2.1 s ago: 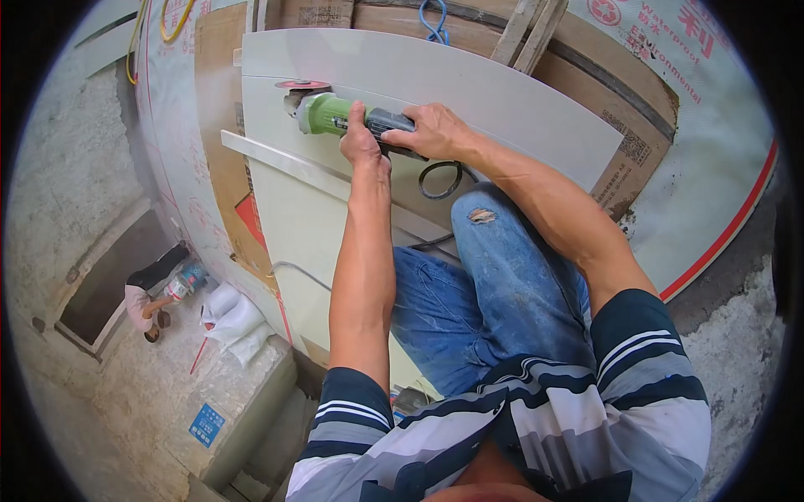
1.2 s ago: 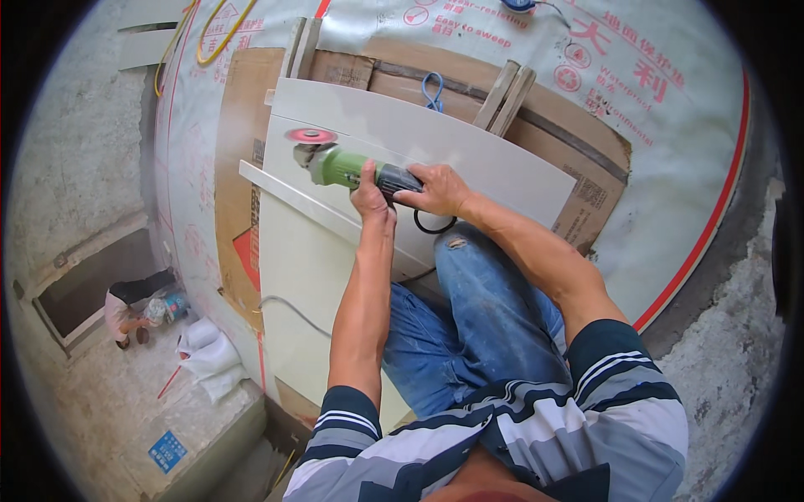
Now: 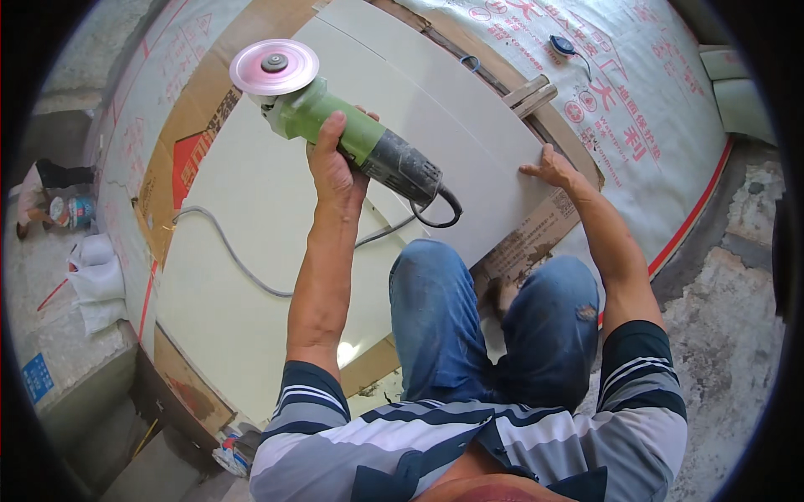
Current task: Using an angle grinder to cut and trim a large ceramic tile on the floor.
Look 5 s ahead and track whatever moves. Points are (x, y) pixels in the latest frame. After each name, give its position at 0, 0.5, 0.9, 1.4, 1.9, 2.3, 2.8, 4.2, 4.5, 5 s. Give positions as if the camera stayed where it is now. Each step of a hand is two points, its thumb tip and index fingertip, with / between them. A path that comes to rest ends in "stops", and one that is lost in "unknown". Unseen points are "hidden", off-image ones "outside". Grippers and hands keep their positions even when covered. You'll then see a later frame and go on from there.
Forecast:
green corded angle grinder: (345, 131) (372, 107) (382, 99) (374, 98) (370, 99) (369, 98) (367, 98) (372, 100) stops
left hand: (335, 113)/(346, 104) (371, 90)/(368, 94) (389, 84)/(380, 89) (380, 80)/(370, 86) (375, 80)/(367, 87) (377, 81)/(368, 87) (373, 77)/(368, 87) (381, 80)/(375, 88) (380, 80)/(375, 91) (387, 84)/(380, 91)
right hand: (522, 168)/(544, 153) (523, 171)/(543, 160) (521, 161)/(537, 161) stops

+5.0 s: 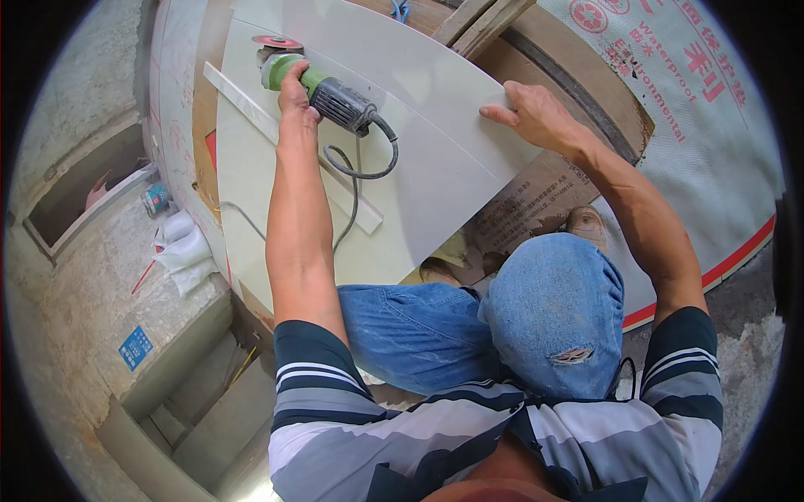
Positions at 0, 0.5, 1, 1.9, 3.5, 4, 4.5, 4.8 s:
green corded angle grinder: (309, 82) (311, 83) (313, 84) (317, 87) hidden (326, 93) (329, 97) (332, 97)
right hand: (483, 110)/(518, 109) (482, 109)/(518, 108) (482, 109)/(517, 108) (481, 108)/(515, 107) (478, 108)/(506, 103) stops

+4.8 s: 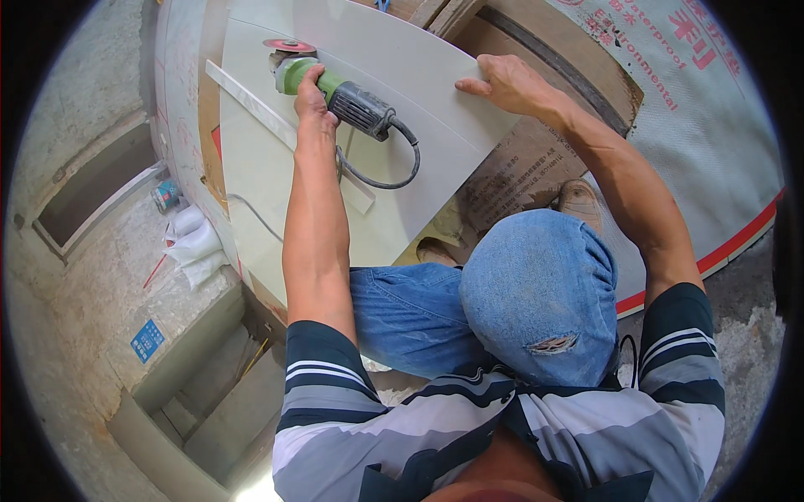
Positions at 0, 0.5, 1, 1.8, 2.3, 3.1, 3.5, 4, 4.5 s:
green corded angle grinder: (324, 85) (327, 87) (329, 88) (335, 93) (340, 96) (347, 100) (351, 101) (356, 106) (361, 109)
left hand: (321, 65)/(327, 69) (325, 67)/(330, 71) (328, 68)/(332, 73) (335, 73)/(340, 77) (339, 76)/(343, 79) (347, 80)/(350, 84) (350, 83)/(353, 86) (354, 87)/(358, 90) (360, 91)/(363, 92)

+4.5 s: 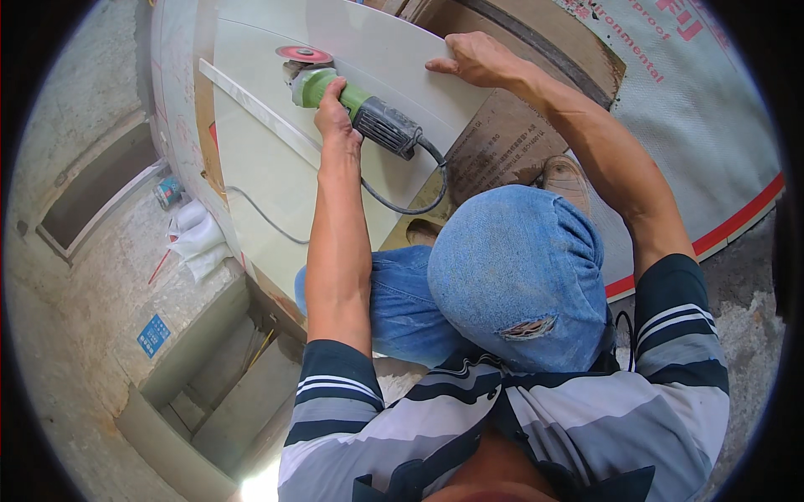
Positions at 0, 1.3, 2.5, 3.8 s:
green corded angle grinder: (344, 97) (357, 105) (366, 111) (381, 122)
left hand: (341, 79)/(346, 80) (355, 88)/(359, 89) (366, 94)/(369, 95) (379, 106)/(381, 108)

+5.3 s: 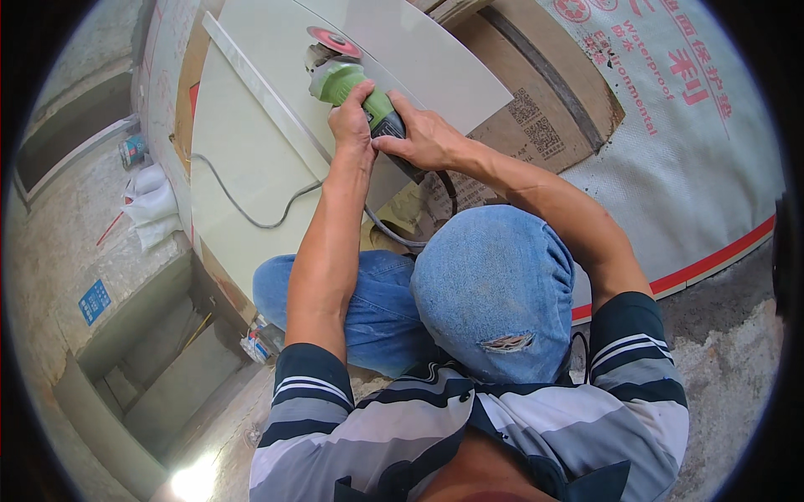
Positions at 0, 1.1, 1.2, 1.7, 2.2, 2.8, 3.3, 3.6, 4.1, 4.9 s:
green corded angle grinder: (359, 95) (370, 105) (371, 106) (372, 111) (375, 117) (384, 124) (390, 128) (394, 132) (398, 135) (404, 144)
left hand: (367, 83)/(366, 84) (379, 91)/(376, 92) (379, 92)/(377, 93) (383, 98)/(383, 100) (386, 106)/(387, 108) (394, 113)/(393, 118) (399, 120)/(399, 124) (404, 122)/(403, 126) (411, 128)/(408, 131) (416, 139)/(411, 139)
right hand: (380, 144)/(392, 97) (391, 153)/(403, 110) (392, 154)/(404, 112) (395, 162)/(409, 123) (400, 172)/(413, 126) (410, 179)/(418, 133) (419, 187)/(425, 141) (422, 190)/(426, 142) (428, 195)/(432, 146) (437, 205)/(439, 155)

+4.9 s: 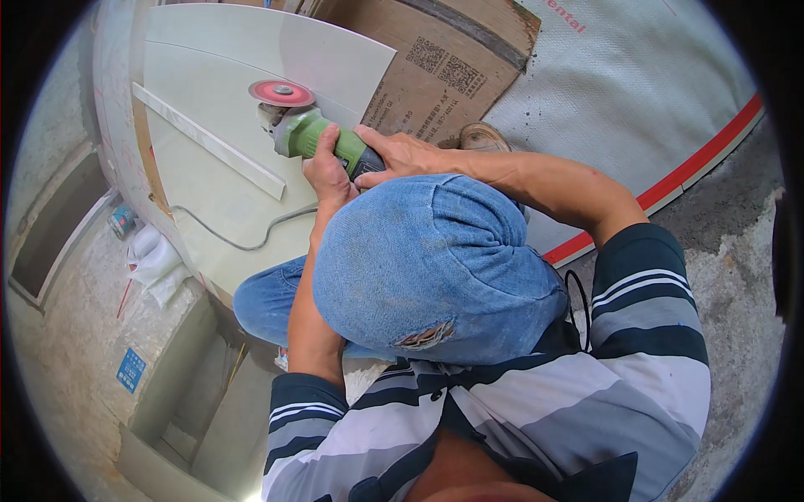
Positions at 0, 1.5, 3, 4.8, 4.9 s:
green corded angle grinder: (320, 137) (337, 144) (353, 151) (366, 156) (367, 157)
left hand: (331, 127)/(330, 129) (348, 133)/(345, 137) (367, 142)/(352, 144) (383, 144)/(369, 146) (382, 145)/(369, 147)
right hand: (365, 183)/(357, 133) (381, 187)/(372, 150) (399, 194)/(389, 155) (414, 197)/(402, 159) (416, 198)/(403, 159)

